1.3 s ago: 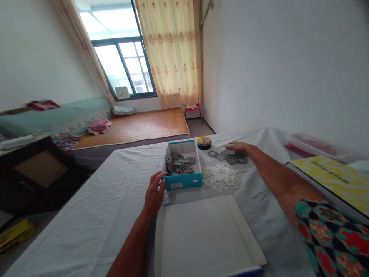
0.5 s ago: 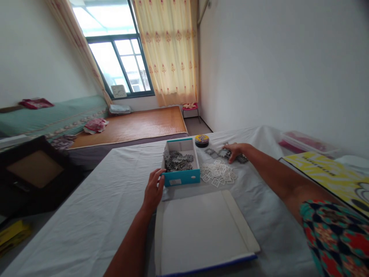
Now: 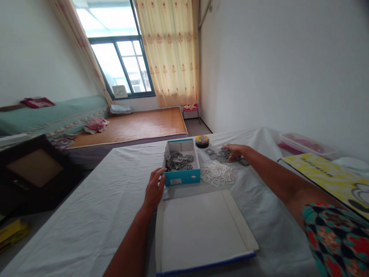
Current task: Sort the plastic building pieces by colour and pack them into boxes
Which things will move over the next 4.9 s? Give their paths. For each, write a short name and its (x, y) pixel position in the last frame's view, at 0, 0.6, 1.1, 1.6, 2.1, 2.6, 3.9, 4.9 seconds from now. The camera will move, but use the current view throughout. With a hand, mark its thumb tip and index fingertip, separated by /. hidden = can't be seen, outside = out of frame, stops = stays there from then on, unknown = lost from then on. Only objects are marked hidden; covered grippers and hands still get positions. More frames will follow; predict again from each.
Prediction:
handful of grey plastic pieces: (227, 154) (228, 154) (209, 136) hidden hidden hidden hidden hidden
handful of grey plastic pieces: hidden hidden hidden (234, 156) (233, 154) (232, 151) (179, 158) hidden
right hand: (229, 163)/(221, 149) (231, 163)/(224, 155) (202, 144)/(203, 136) (226, 158)/(223, 142) (231, 158)/(224, 149) (233, 156)/(228, 149) (180, 160)/(178, 156) (242, 164)/(239, 161)

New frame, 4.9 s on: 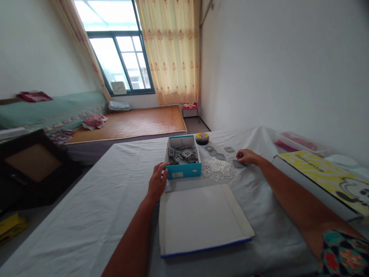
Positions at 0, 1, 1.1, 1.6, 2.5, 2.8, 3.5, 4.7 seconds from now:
blue shoebox lid with white inside: (202, 218) (202, 218) (202, 218) (202, 218) (202, 218) (202, 218) (202, 218) (181, 149)
small bunch of grey plastic pieces: (239, 161) (213, 151) (213, 151) (216, 146) hidden hidden hidden hidden
grey square plastic piece: (229, 149) (229, 149) (229, 149) (229, 149) (229, 149) (228, 147) (191, 146) hidden
left hand: (167, 171)/(169, 165) (167, 171)/(169, 165) (167, 171)/(169, 165) (167, 171)/(169, 165) (167, 171)/(169, 164) (167, 171)/(169, 165) (167, 171)/(170, 165) (155, 166)/(160, 162)
right hand: (240, 161)/(238, 158) (213, 157)/(208, 150) (215, 157)/(210, 150) (215, 151)/(214, 144) (210, 159)/(204, 155) (225, 149)/(226, 145) (193, 146)/(196, 135) (191, 143)/(192, 145)

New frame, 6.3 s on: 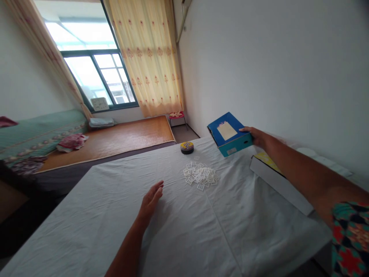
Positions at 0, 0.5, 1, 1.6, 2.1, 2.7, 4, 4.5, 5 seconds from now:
turquoise shoebox: (232, 143) (236, 152) stops
blue shoebox lid with white inside: (228, 129) (238, 137) (239, 141) stops
round black tin: (187, 151) (187, 151) (185, 152) (169, 194) (187, 209) (177, 198) (179, 198) (183, 198) (184, 202)
round yellow patterned tin lid: (187, 145) (187, 145) (186, 146) (172, 183) (191, 198) (227, 177) (230, 182) stops
handful of white plastic pieces: (200, 175) (200, 175) (200, 175) (200, 175) (200, 175) (200, 175) (196, 174) (203, 165) (182, 199)
left hand: (162, 188)/(163, 182) (162, 190)/(164, 186) (165, 195)/(170, 190) (178, 202)/(163, 179) (194, 220)/(185, 187) (182, 210)/(172, 183) (184, 212)/(172, 184) (187, 211)/(174, 184) (189, 213)/(175, 183)
right hand: (240, 131)/(237, 132) (227, 135)/(226, 131) (180, 152)/(183, 140) (171, 200)/(167, 178) (191, 216)/(186, 189) (222, 183)/(225, 169) (198, 176)/(194, 171) (199, 166)/(198, 162) (180, 199)/(176, 193)

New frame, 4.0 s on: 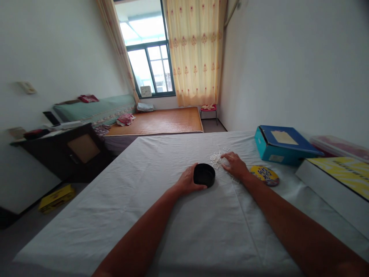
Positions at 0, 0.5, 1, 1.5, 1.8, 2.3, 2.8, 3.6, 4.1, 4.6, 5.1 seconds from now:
handful of white plastic pieces: (223, 162) (233, 154) (207, 177) (208, 178) (208, 178) (208, 178) hidden hidden hidden hidden hidden
handful of white plastic pieces: hidden hidden hidden (230, 169) (228, 167) (232, 155) (210, 177) hidden hidden hidden hidden
handful of white plastic pieces: hidden hidden hidden (219, 159) (219, 159) (219, 159) (219, 159) (213, 161) (220, 163) (217, 159) (208, 175)
left hand: (206, 189)/(199, 163) (210, 189)/(201, 163) (211, 191)/(202, 162) (211, 190)/(206, 166) (210, 190)/(206, 166) (211, 190)/(204, 164) stops
right hand: (224, 164)/(221, 158) (228, 154)/(228, 149) (206, 176)/(202, 170) (232, 181)/(226, 166) (226, 170)/(224, 164) (225, 157)/(227, 156) (216, 171)/(209, 165) (208, 167)/(207, 159) (219, 163)/(218, 161) (212, 163)/(211, 160) (205, 182)/(199, 175)

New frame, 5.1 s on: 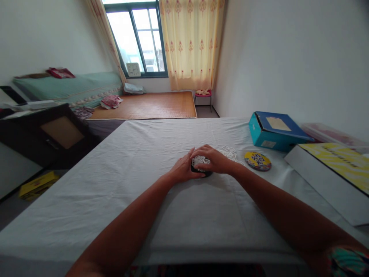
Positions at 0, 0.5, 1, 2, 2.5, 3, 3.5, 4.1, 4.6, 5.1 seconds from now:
round black tin: (202, 167) (202, 164) (202, 163) (202, 164) (202, 165) (201, 164) (197, 161) (197, 159) (197, 159) (201, 162)
handful of white plastic pieces: (227, 152) (227, 152) (223, 149) (223, 138) (200, 155) (200, 160) hidden hidden hidden hidden
pair of white plastic pieces: hidden hidden hidden hidden (192, 175) (196, 192) (200, 190) (210, 169) (221, 168) (204, 159)
left hand: (204, 177)/(197, 149) (203, 176)/(195, 147) (203, 175)/(196, 148) (203, 175)/(196, 149) (203, 176)/(196, 148) (202, 175)/(195, 148) (197, 171)/(196, 148) (199, 169)/(194, 148) (198, 170)/(193, 147) (202, 173)/(196, 149)
right hand: (198, 168)/(192, 160) (230, 161)/(225, 144) (219, 155)/(218, 141) (217, 140)/(217, 136) (204, 156)/(198, 146) (202, 165)/(201, 163) (203, 196)/(196, 190) (215, 181)/(208, 175) (226, 174)/(218, 166) (208, 162)/(206, 160)

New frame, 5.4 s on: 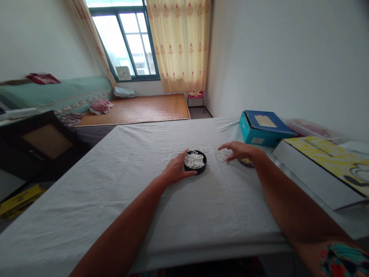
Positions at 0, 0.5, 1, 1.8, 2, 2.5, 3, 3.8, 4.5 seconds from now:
round yellow patterned tin lid: (247, 161) (247, 161) (247, 161) (247, 161) (247, 161) (247, 161) (247, 161) (235, 152) (185, 171)
small bunch of white plastic pieces: (224, 155) (223, 157) (218, 150) hidden hidden hidden hidden hidden hidden
white plastic grid piece: hidden hidden (227, 167) (226, 167) (222, 166) (203, 148) (194, 152) hidden hidden
right hand: (224, 159)/(217, 151) (222, 162)/(219, 156) (215, 155)/(219, 150) (227, 170)/(224, 166) (226, 174)/(221, 166) (202, 154)/(202, 149) (195, 149)/(198, 145) (228, 157)/(228, 145) (191, 173)/(187, 155)

